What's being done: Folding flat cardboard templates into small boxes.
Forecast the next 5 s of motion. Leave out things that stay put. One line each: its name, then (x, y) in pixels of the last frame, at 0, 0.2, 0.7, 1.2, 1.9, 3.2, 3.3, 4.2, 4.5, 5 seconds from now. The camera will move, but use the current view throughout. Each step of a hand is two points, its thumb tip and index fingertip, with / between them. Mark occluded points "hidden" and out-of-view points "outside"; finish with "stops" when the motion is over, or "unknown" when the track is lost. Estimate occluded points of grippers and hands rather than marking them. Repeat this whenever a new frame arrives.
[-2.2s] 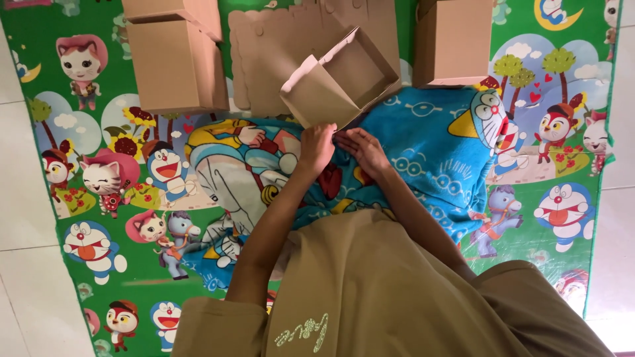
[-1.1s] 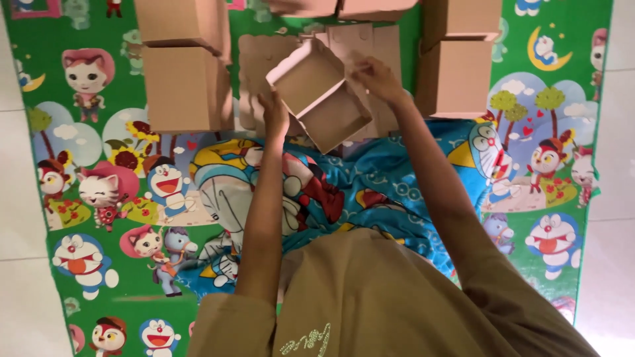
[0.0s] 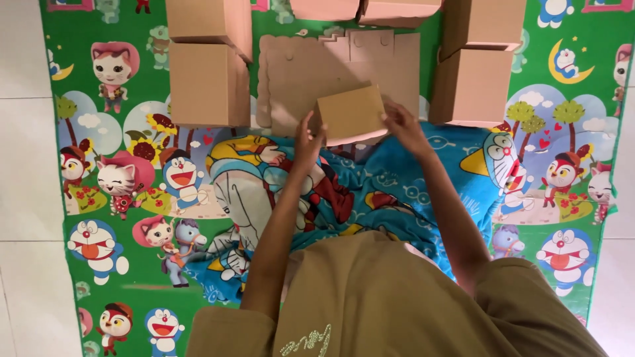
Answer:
small brown cardboard box: (351, 115) (350, 117) (350, 122) (457, 3) outside (425, 3) stops
flat scalloped cardboard template: (337, 81) (337, 81) (337, 81) (337, 81) (337, 81) (348, 101) (345, 98) (344, 95) (339, 95) (338, 96)
left hand: (325, 128)/(314, 112) (334, 132)/(320, 123) (327, 121)/(316, 122) (312, 128)/(318, 121) (308, 133)/(313, 124) (322, 138)/(300, 124) (319, 134)/(293, 123) (308, 130)/(279, 122) (342, 137)/(333, 120) (372, 166)/(371, 138)
right hand: (384, 118)/(388, 102) (372, 130)/(380, 110) (379, 129)/(382, 117) (484, 3)/outside outside (385, 147)/(417, 121) (389, 154)/(420, 125) (393, 130)/(397, 116) (376, 129)/(382, 115) (376, 119)/(389, 73)

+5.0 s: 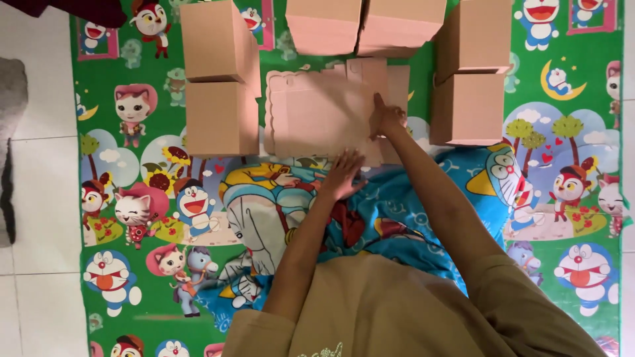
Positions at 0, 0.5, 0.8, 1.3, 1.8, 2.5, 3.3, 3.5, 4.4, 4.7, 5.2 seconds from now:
flat scalloped cardboard template: (329, 114) (337, 123) (355, 117) (357, 119) (362, 118) (364, 118) (363, 120) (365, 123) (373, 128) (373, 125) (368, 128)
left hand: (368, 182)/(365, 155) (354, 166)/(352, 149) (353, 161)/(350, 145) (361, 179)/(358, 150) (372, 165)/(374, 142) (357, 167)/(364, 144) (364, 172)/(363, 146) (335, 152)/(319, 138) (348, 146)/(344, 133) (352, 136)/(349, 102) (346, 151)/(333, 134)
right hand: (370, 137)/(380, 95) (379, 141)/(396, 120) (383, 141)/(393, 111) (360, 160)/(361, 138) (373, 166)/(377, 143) (372, 145)/(370, 122) (368, 125)/(361, 109) (366, 128)/(370, 104) (358, 140)/(377, 109) (356, 138)/(378, 108) (357, 145)/(374, 112)

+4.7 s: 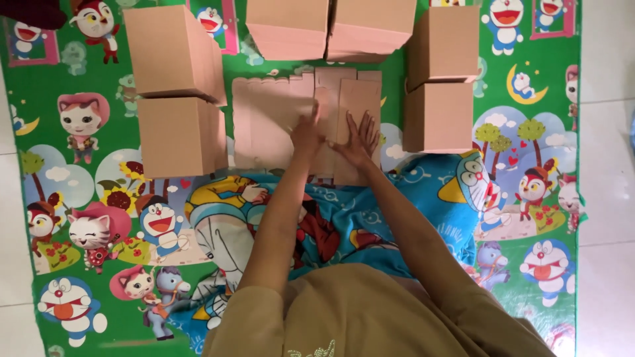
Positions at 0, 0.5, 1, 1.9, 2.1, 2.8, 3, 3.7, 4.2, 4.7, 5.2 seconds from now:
flat scalloped cardboard template: (345, 127) (340, 130) (342, 138) (337, 133) (342, 131) (331, 138) (333, 132) (338, 132) (337, 135) (314, 149) (306, 139)
left hand: (325, 139)/(319, 104) (319, 155)/(305, 138) (319, 162)/(313, 152) (339, 157)/(336, 131) (344, 163)/(336, 132) (334, 186)/(318, 163) (335, 187)/(318, 165) (336, 188)/(323, 170) (325, 178)/(310, 160) (271, 173)/(277, 168) (295, 173)/(277, 170)
right hand: (328, 142)/(349, 110) (329, 149)/(346, 114) (343, 156)/(342, 131) (350, 153)/(365, 121) (355, 151)/(354, 130) (332, 123)/(321, 101) (323, 163)/(306, 139) (322, 136)/(316, 108) (363, 181)/(375, 157) (386, 173)/(380, 155) (364, 195)/(362, 161)

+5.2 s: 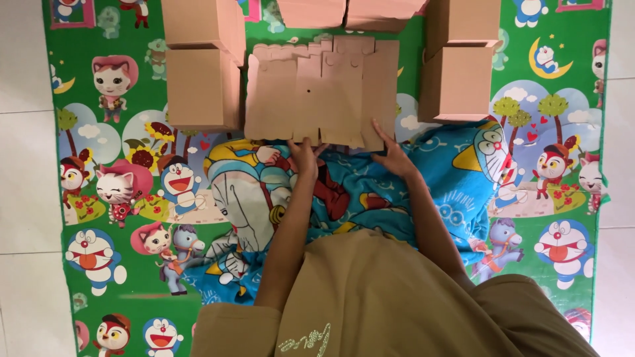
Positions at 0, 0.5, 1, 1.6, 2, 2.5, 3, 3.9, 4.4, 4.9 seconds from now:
flat scalloped cardboard template: (320, 99) (323, 88) (316, 88) (316, 87) (317, 90) (314, 94) (311, 96) (308, 98) (311, 99) (314, 102)
left hand: (307, 134)/(291, 133) (318, 120)/(310, 108) (326, 120)/(314, 98) (354, 131)/(324, 93) (352, 132)/(322, 98) (356, 136)/(320, 104) (356, 137)/(321, 106) (343, 138)/(326, 98) stops
right hand: (374, 156)/(374, 121) (363, 133)/(368, 136) (351, 126)/(359, 125) (357, 123)/(361, 117) (367, 102)/(379, 60) (357, 97)/(365, 99) (350, 101)/(355, 62) (356, 94)/(343, 89) (351, 115)/(332, 93) (334, 84)/(325, 65)

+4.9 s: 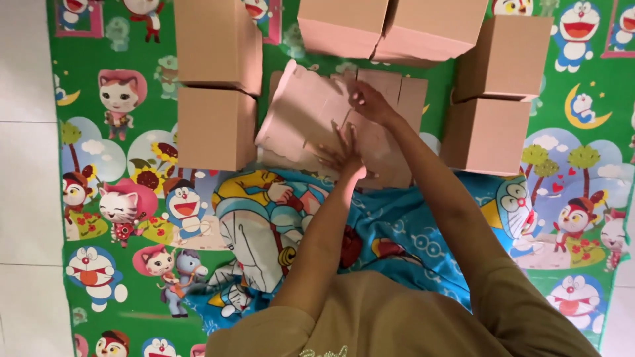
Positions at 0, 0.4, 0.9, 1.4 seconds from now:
left hand: (365, 168)/(348, 121) (376, 173)/(349, 125) (370, 172)/(347, 126) (352, 170)/(351, 136)
right hand: (354, 106)/(346, 85) (345, 93)/(343, 80) (334, 92)/(328, 88) (330, 115)/(328, 103)

